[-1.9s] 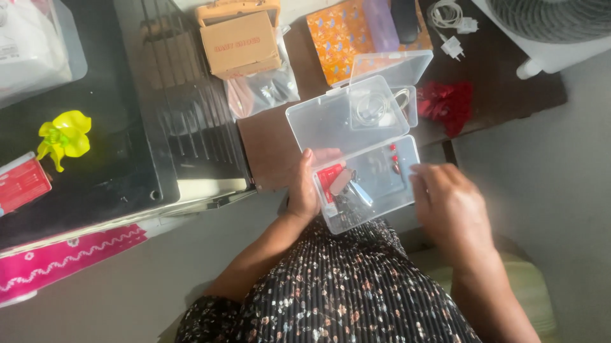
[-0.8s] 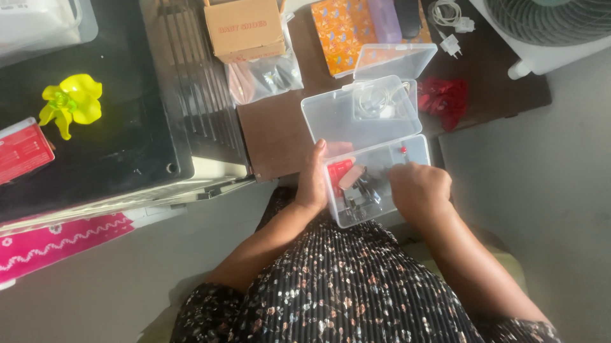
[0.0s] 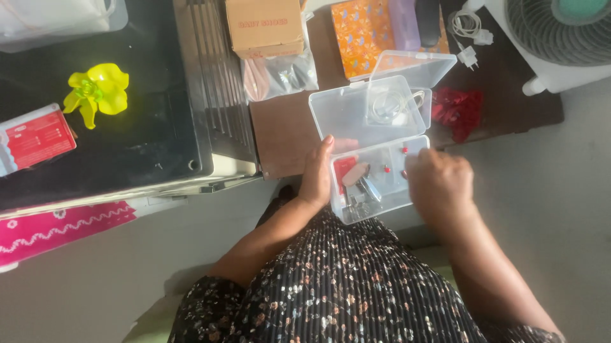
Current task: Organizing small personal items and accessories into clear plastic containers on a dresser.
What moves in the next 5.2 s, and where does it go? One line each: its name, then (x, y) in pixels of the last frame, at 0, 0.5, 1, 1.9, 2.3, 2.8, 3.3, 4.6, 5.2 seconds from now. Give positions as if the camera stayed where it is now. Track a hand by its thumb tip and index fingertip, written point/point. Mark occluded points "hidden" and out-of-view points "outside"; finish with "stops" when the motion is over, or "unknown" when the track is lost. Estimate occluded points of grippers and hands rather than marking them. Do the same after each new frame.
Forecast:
clear plastic hinged box: (374, 150) (375, 151) (372, 150) (372, 150) (374, 149) (358, 158) (341, 164) (351, 178) (341, 173)
small dark clip: hidden hidden (384, 174) (373, 165) (375, 162) hidden hidden hidden (113, 111)
left hand: (326, 138)/(354, 145) (329, 139)/(353, 145) (325, 135)/(352, 143) (322, 137)/(347, 144) (323, 140)/(349, 146) (311, 156)/(335, 156) (293, 162)/(314, 155) (300, 164)/(326, 168) (290, 165)/(319, 168)
right hand: (410, 168)/(417, 173) (402, 178)/(401, 180) (394, 176)/(397, 173) (380, 166)/(379, 159) (383, 166)/(378, 149) (379, 160)/(372, 152) (371, 153)/(361, 151) (240, 168)/(221, 162) (177, 133)/(149, 130)

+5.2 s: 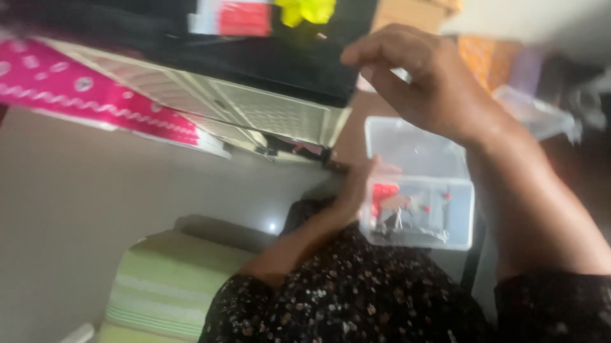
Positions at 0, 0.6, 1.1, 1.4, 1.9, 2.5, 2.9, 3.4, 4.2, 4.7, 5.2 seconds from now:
clear plastic hinged box: (418, 183) (428, 181) (431, 182) (431, 183) (426, 190) (413, 183) (427, 188) (430, 191) (430, 189) (399, 173) (404, 174)
grey adhesive metal hook: (394, 202) (396, 198) (418, 199) (493, 164) (359, 66) (324, 36) stops
grey adhesive metal hook: hidden (390, 215) (390, 215) (390, 215) (390, 215) (390, 215) (391, 223) (439, 205) (419, 96) (250, 3) (279, 29)
left hand: (377, 157)/(396, 171) (389, 151)/(408, 168) (392, 150)/(410, 168) (391, 153)/(411, 169) (385, 162)/(404, 178) (368, 157)/(390, 172) (389, 158)/(407, 177) (395, 159)/(411, 179) (389, 156)/(409, 173) (357, 149)/(382, 162) (352, 146)/(375, 156)
right hand: (369, 70)/(354, 58) (433, 201)/(428, 187) (445, 200)/(445, 189) (516, 172)/(523, 165) (388, 66)/(380, 54) (404, 87)/(409, 86) (405, 215)/(405, 203) (467, 214)/(469, 198) (449, 125)/(432, 121) (276, 23)/(258, 25) (386, 112)/(386, 106)

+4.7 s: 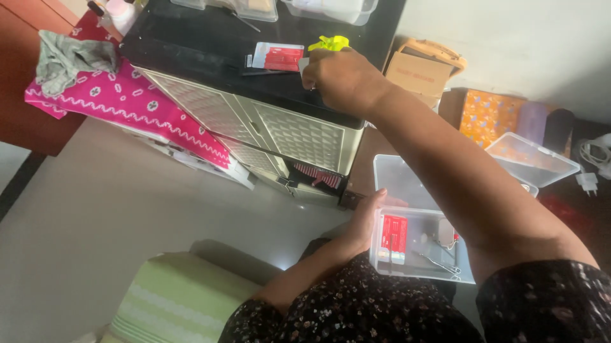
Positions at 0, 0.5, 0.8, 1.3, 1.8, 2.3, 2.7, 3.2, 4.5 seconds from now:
clear plastic hinged box: (420, 217) (426, 219) (434, 220) (443, 222) (430, 215) (426, 221) (423, 215) (430, 215) (440, 209)
grey adhesive metal hook: (305, 69) (328, 94) stops
grey adhesive metal hook: (446, 233) (446, 233) (465, 237) (456, 239) (447, 241) (400, 161) (357, 87) (352, 93) (352, 93)
left hand: (381, 192)/(404, 206) (377, 188)/(397, 200) (395, 194)/(411, 205) (402, 195)/(421, 209) (390, 193)/(411, 207) (388, 195)/(409, 211) (383, 192)/(404, 208) (392, 190)/(411, 205) (400, 184)/(419, 199)
right hand: (323, 83)/(309, 84) (413, 159)/(413, 154) (460, 229)/(469, 229) (462, 241)/(469, 239) (452, 235)/(452, 222) (392, 83)/(389, 82) (364, 89)/(358, 72) (473, 198)/(472, 196) (449, 231)/(445, 226)

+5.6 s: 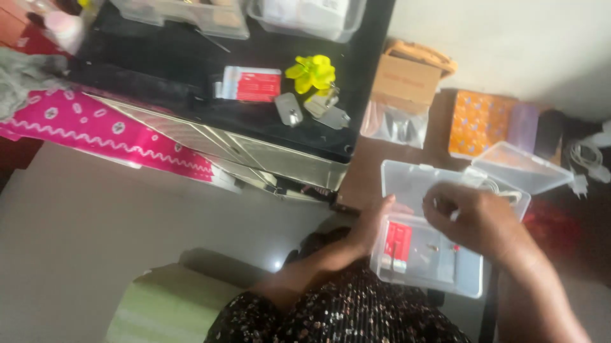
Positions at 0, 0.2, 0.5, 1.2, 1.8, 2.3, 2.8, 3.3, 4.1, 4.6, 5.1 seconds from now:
clear plastic hinged box: (430, 227) (428, 229) (415, 219) (418, 221) (417, 212) (419, 200) (423, 197) (424, 199) (416, 210) (419, 237) (406, 230)
silver nail clipper: (439, 204) (405, 147) (358, 66) (342, 69) (343, 77) stops
red and white packet: (396, 245) (396, 245) (396, 245) (396, 245) (396, 245) (394, 228) (399, 228) (398, 230) (426, 234) (365, 120) (245, 62)
left hand: (388, 196)/(409, 213) (388, 199)/(408, 216) (375, 193)/(395, 206) (379, 193)/(398, 207) (373, 194)/(398, 204) (378, 197)/(401, 202) (378, 197)/(404, 200) (377, 200)/(402, 202) (373, 196)/(392, 201) (381, 205)/(398, 215) (373, 201)/(390, 212)
right hand: (426, 211)/(429, 205) (391, 132)/(400, 131) (353, 76)/(355, 73) (349, 74)/(342, 59) (419, 234)/(423, 220) (392, 238)/(413, 228) (393, 234)/(411, 223) (393, 237)/(419, 219) (431, 238)/(430, 228) (385, 119)/(383, 103) (316, 74)/(318, 43)

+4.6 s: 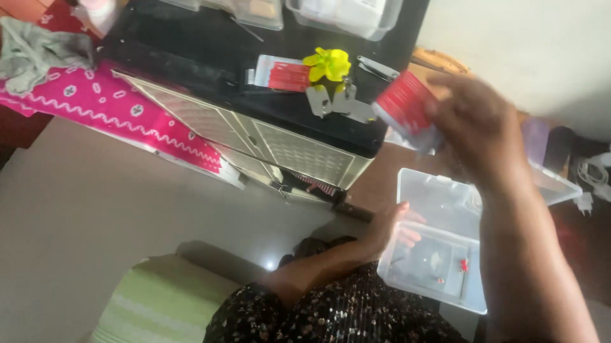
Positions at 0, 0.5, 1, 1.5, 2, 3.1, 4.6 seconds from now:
clear plastic hinged box: (437, 238) (425, 230) (448, 211) (449, 220) (431, 223) (452, 227) (448, 206)
red and white packet: (409, 110) (295, 46) stops
left hand: (402, 204)/(417, 215) (394, 198)/(409, 211) (404, 197)/(424, 207) (407, 195)/(427, 210) (389, 194)/(408, 208) (420, 201)/(433, 216) (408, 195)/(427, 203)
right hand: (430, 110)/(428, 95) (368, 59)/(373, 27) (437, 243)/(438, 236) (416, 249)/(412, 242) (440, 187)/(442, 182) (479, 264)/(474, 258) (523, 271)/(513, 265)

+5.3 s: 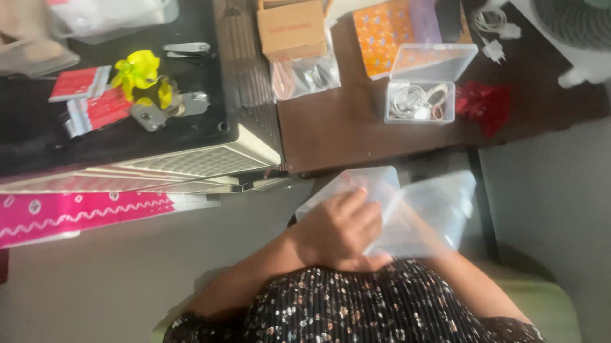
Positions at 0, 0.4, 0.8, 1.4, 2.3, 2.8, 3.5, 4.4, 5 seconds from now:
clear plastic hinged box: (391, 210) (394, 222) (400, 201) (363, 117) (317, 159) (311, 169) (326, 151) stops
red-headed pins: hidden hidden hidden hidden (423, 170) (428, 159) (381, 150) (366, 153) (368, 156)
left hand: (388, 257)/(370, 221) (397, 277)/(376, 236) (397, 263)/(376, 211) (346, 162)/(355, 156) (285, 159)/(298, 159) (289, 162)/(274, 164) (377, 157)/(372, 155) (288, 155)/(290, 149) (201, 109)/(197, 94)
right hand: (368, 195)/(352, 190) (357, 189)/(342, 183) (360, 183)/(347, 176) (367, 146)/(350, 147) (439, 156)/(410, 157) (467, 142)/(409, 140) (422, 123)/(366, 130) (383, 133)/(362, 137) (391, 136)/(363, 142)

